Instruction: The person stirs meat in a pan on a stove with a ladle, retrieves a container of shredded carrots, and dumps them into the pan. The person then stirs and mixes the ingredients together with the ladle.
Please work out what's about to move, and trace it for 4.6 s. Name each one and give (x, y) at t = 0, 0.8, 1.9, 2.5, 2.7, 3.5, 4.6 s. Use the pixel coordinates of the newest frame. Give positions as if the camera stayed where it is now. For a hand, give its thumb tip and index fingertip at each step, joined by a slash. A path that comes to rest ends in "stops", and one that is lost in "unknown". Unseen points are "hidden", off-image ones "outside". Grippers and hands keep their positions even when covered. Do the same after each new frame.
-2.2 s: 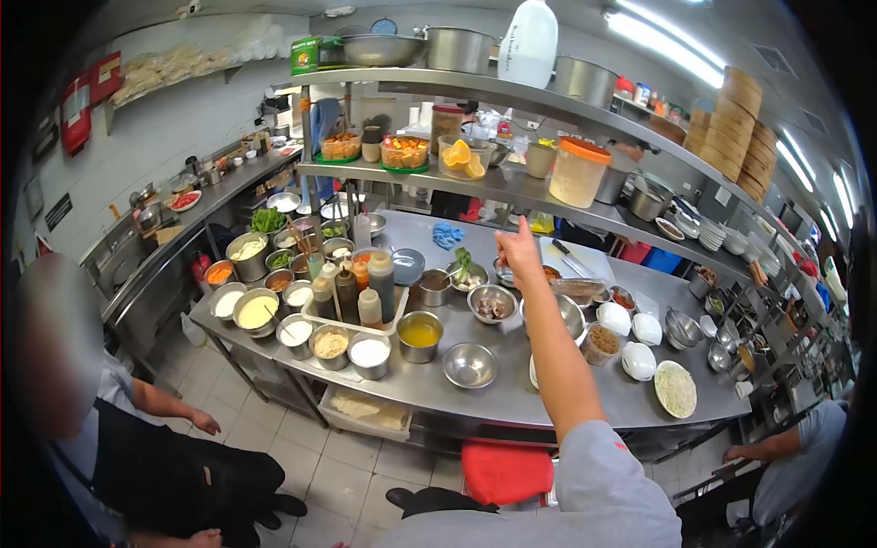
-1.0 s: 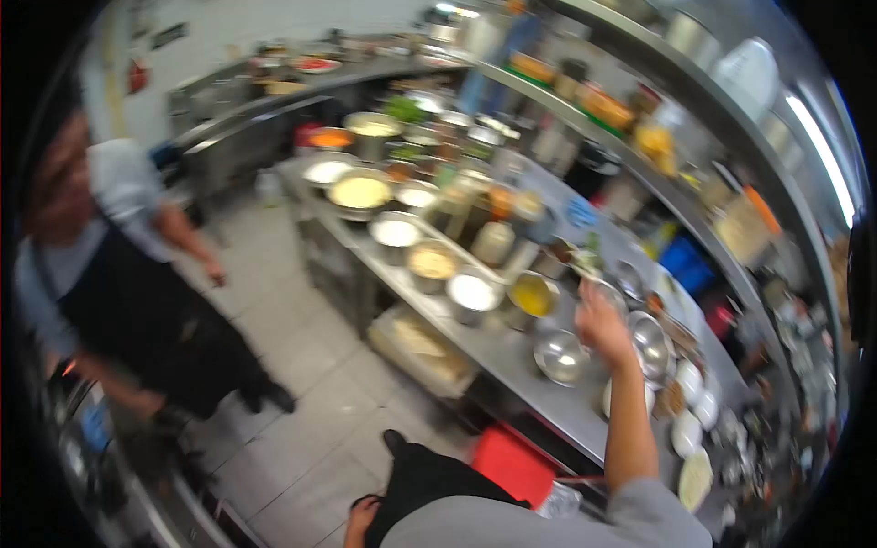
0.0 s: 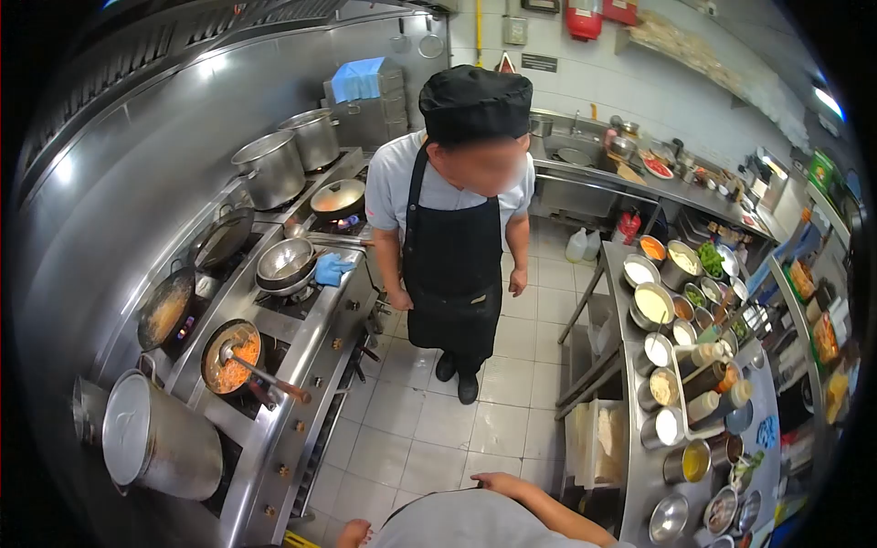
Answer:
left hand: (369, 521)/(372, 525) (427, 514)/(426, 513) (374, 503)/(374, 507) (356, 502)/(357, 503) (364, 499)/(364, 500) (382, 496)/(382, 496) (377, 493)/(377, 496)
right hand: (474, 490)/(471, 474) (508, 447)/(502, 435) (488, 471)/(491, 463) (491, 483)/(495, 476) (488, 472)/(492, 464) (520, 475)/(523, 468) (478, 437)/(482, 428)

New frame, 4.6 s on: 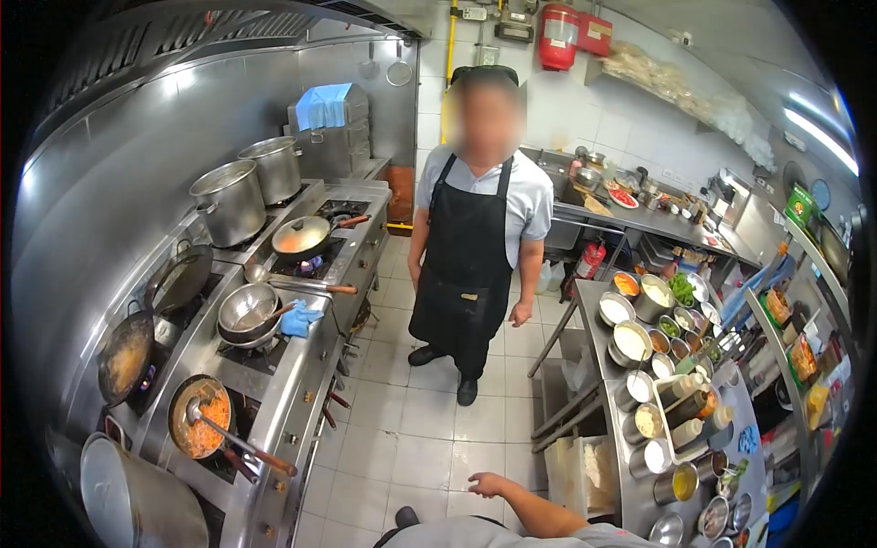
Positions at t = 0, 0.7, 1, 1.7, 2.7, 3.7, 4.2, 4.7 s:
long metal ladle with wooden grip: (233, 437) (233, 437) (233, 437) (220, 414) (220, 391) (228, 383) (231, 387) (216, 421)
shredded carrot and meat stir-fry: (208, 426) (208, 426) (208, 426) (205, 430) (188, 414) (192, 410) (195, 415) (207, 424)
left hand: (369, 546)/outside (352, 546)/outside (329, 547)/(331, 546) (237, 465)/(243, 461) (258, 456)/(256, 456) (247, 443)/(247, 442) (248, 446)/(246, 445) (237, 451)/(244, 448)
right hand: (468, 486)/(469, 477) (477, 491)/(479, 485) (422, 451)/(420, 432) (264, 419)/(252, 403) (266, 373)/(246, 369) (276, 365)/(254, 364) (289, 366)/(264, 362) (260, 413)/(242, 404)

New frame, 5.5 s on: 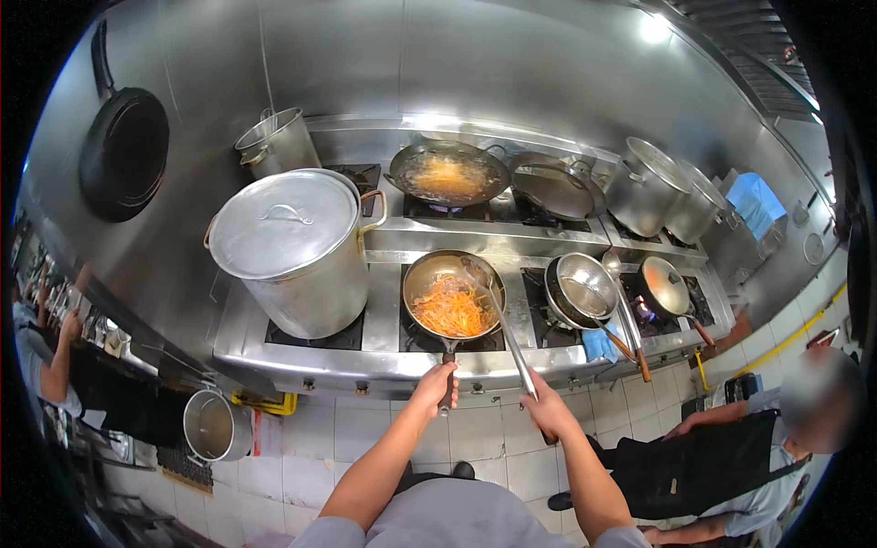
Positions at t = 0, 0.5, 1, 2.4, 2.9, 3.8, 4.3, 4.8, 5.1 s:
frying pan with dark handle: (454, 296) (455, 296) (474, 301) (453, 298) (473, 300) (476, 305) (477, 305) (458, 297) (455, 296)
long metal ladle with wooden grip: (508, 337) (508, 345) (477, 369) (507, 367) (487, 383) (476, 387) (491, 384) (509, 350) (478, 330)
shredded carrot and meat stir-fry: (451, 308) (454, 317) (483, 311) (453, 298) (479, 300) (482, 305) (482, 305) (456, 300) (454, 306)
right hand: (522, 395)/(531, 365) (553, 401)/(547, 365) (494, 432)/(501, 395) (558, 417)/(551, 386) (501, 445)/(508, 413) (482, 459)/(491, 430) (497, 450)/(507, 422) (514, 397)/(527, 370) (508, 386)/(509, 354)

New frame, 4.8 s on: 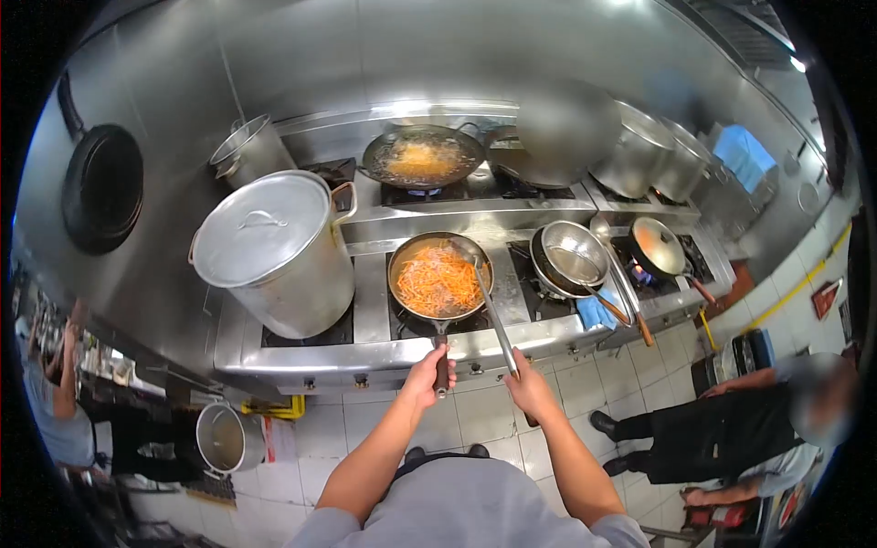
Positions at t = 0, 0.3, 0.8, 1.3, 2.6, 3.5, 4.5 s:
long metal ladle with wooden grip: (497, 326) (464, 308) (482, 327) (494, 338) (501, 347) (513, 334) (519, 324)
left hand: (442, 343)/(449, 349) (447, 345)/(449, 350) (447, 345)/(450, 350) (451, 342)/(446, 352) (447, 343)/(446, 349) (453, 367)/(451, 366) (453, 362)/(451, 361)
right hand: (508, 374)/(519, 345) (502, 363)/(499, 330) (503, 379)/(509, 346) (537, 394)/(532, 362) (552, 412)/(546, 379) (579, 371)/(561, 345) (580, 373)/(569, 340)

